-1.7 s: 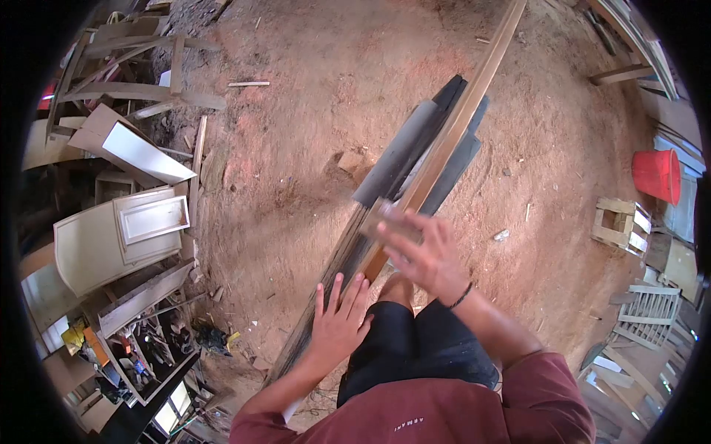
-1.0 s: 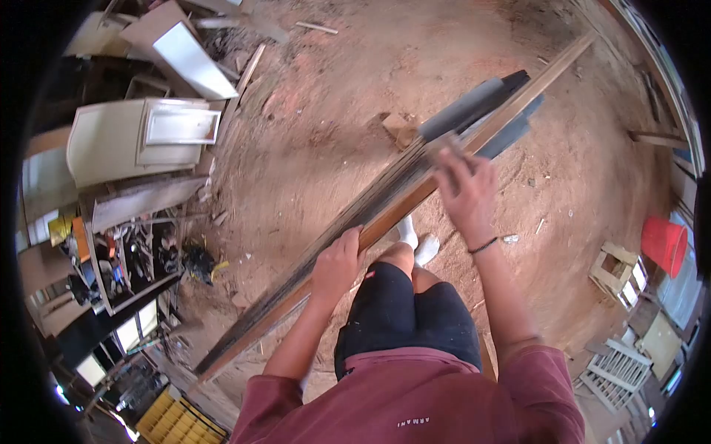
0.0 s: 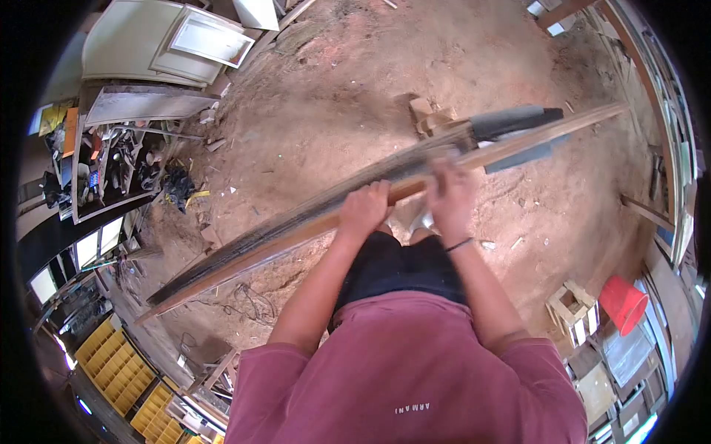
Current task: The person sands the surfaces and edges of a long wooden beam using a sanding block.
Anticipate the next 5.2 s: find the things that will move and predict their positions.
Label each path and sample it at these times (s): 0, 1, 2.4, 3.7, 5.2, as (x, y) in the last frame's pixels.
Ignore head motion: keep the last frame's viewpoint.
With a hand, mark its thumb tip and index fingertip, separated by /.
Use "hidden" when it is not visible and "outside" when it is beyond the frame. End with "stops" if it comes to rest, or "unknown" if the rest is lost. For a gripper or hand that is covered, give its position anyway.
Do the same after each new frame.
small wooden sanding block: (442, 169) (480, 148) (496, 143) (467, 165) (449, 171)
left hand: (391, 206)/(381, 191) (383, 204)/(381, 185) (383, 210)/(374, 184) (312, 237)/(310, 219) (316, 238)/(312, 218)
right hand: (429, 183)/(434, 165) (471, 163)/(475, 143) (486, 155)/(495, 137) (459, 173)/(468, 158) (430, 183)/(437, 165)

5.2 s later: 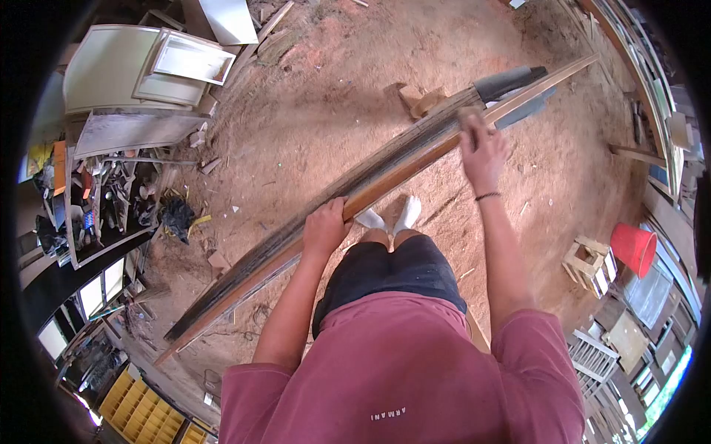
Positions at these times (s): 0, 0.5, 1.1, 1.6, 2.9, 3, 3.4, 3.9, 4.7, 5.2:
small wooden sanding block: (472, 125) (478, 121) (529, 128) (515, 214) (311, 233) (307, 234) (321, 226) (329, 222) (313, 230) (304, 234)
left hand: (351, 220)/(343, 200) (351, 220)/(343, 200) (354, 215)/(364, 184) (453, 172)/(468, 132) (290, 281)/(290, 255) (280, 281)/(283, 259) (274, 283)/(275, 261) (277, 283)/(278, 262) (278, 281)/(269, 265) (274, 282)/(264, 265)
right hand: (456, 141)/(461, 121) (473, 130)/(479, 116) (518, 135)/(530, 127) (510, 212)/(514, 216) (313, 254)/(308, 234) (314, 252)/(306, 234) (322, 243)/(316, 225) (327, 236)/(321, 218) (307, 240)/(307, 225) (303, 249)/(301, 230)

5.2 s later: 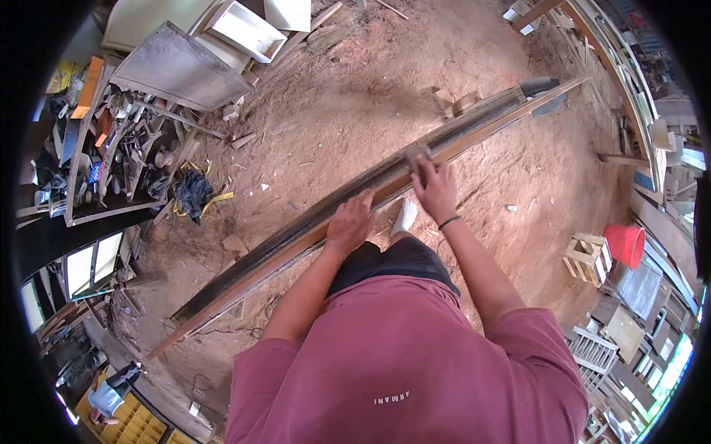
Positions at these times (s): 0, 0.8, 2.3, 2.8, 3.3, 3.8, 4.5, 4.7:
small wooden sanding block: (420, 161) (378, 188) (500, 117) (481, 130) (426, 164) (422, 161) (367, 200) (443, 150)
left hand: (375, 214)/(372, 191) (366, 203)/(355, 202) (460, 146)/(448, 143) (442, 158)/(431, 153) (414, 178)/(407, 168) (385, 196)/(381, 182) (354, 218)/(350, 201) (354, 219)/(350, 201)
right hand: (414, 177)/(419, 157) (377, 206)/(376, 184) (495, 130)/(500, 113) (481, 146)/(483, 127) (429, 184)/(428, 161) (421, 178)/(421, 159) (370, 222)/(365, 201) (441, 168)/(444, 148)

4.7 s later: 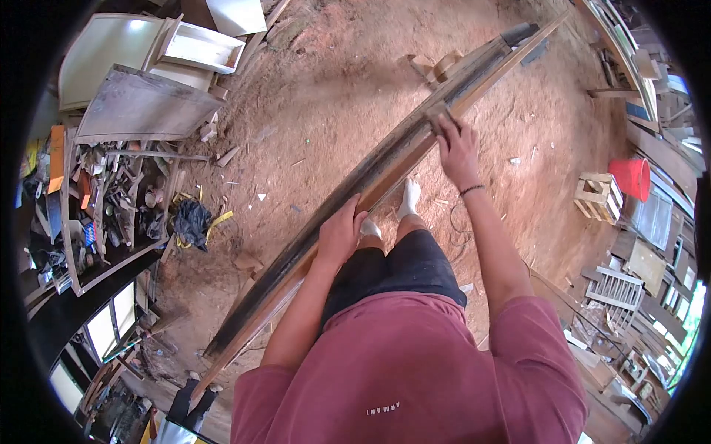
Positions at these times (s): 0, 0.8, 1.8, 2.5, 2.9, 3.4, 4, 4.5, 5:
small wooden sanding block: (441, 120) (401, 162) (430, 137) (428, 130) (414, 146) (460, 106) (382, 173) (406, 152) (422, 139)
left hand: (365, 215)/(355, 196) (395, 188)/(385, 169) (402, 179)/(398, 153) (401, 181)/(395, 153) (410, 153)/(398, 134) (460, 96)/(447, 91) (385, 173)/(375, 162) (404, 154)/(394, 143) (419, 138)/(410, 129)
right hand: (443, 140)/(442, 117) (410, 185)/(401, 161) (427, 164)/(424, 138) (428, 154)/(426, 130) (414, 170)/(417, 148) (457, 119)/(462, 101) (383, 199)/(386, 177) (401, 174)/(407, 156) (417, 160)/(421, 143)

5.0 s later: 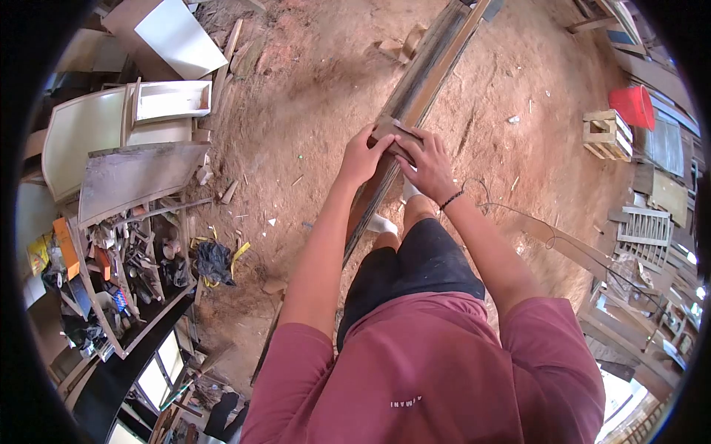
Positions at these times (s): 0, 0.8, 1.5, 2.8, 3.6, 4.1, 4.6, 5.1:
small wooden sanding block: (396, 137) (448, 60) (440, 64) (407, 114) (429, 92) (467, 26) (470, 16) (470, 16)
left hand: (392, 137)/(382, 128) (446, 56)/(432, 51) (438, 64)/(427, 59) (404, 114)/(395, 107) (425, 87)/(415, 80) (436, 82)/(427, 76) (434, 139)/(422, 100) (475, 72)/(464, 40)
right hand: (397, 161)/(395, 142) (451, 74)/(452, 60) (441, 86)/(442, 65) (407, 139)/(406, 119) (429, 108)/(432, 90) (467, 38)/(468, 25) (470, 26)/(471, 15) (470, 27)/(471, 15)

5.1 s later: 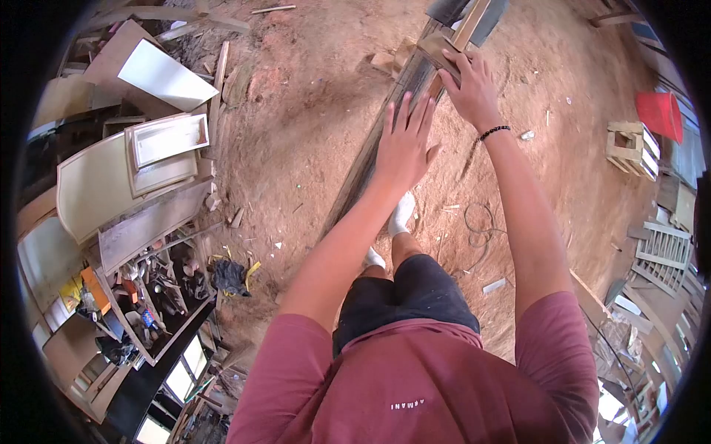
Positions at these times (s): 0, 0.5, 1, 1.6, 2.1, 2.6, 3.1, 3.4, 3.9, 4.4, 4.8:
small wooden sanding block: (442, 53) (440, 53) (376, 165) (303, 318) (301, 321) (302, 309) (307, 291) (296, 324) (297, 322) stops
left hand: (444, 143)/(429, 99) (379, 241)/(366, 201) (343, 301)/(328, 274) (307, 341)/(295, 328) (306, 341)/(295, 332) (305, 341)/(297, 331) (305, 341)/(296, 330) (306, 340)/(298, 330) (309, 340)/(297, 330) (309, 332)/(298, 317) (312, 330)/(302, 314)
right hand: (442, 72)/(444, 52) (440, 72)/(442, 53) (376, 186)/(377, 165) (312, 326)/(303, 318) (316, 328)/(303, 324) (317, 321)/(304, 316) (318, 306)/(308, 298) (310, 333)/(299, 328) (307, 334)/(299, 327) (315, 332)/(304, 325) (316, 334)/(300, 329)

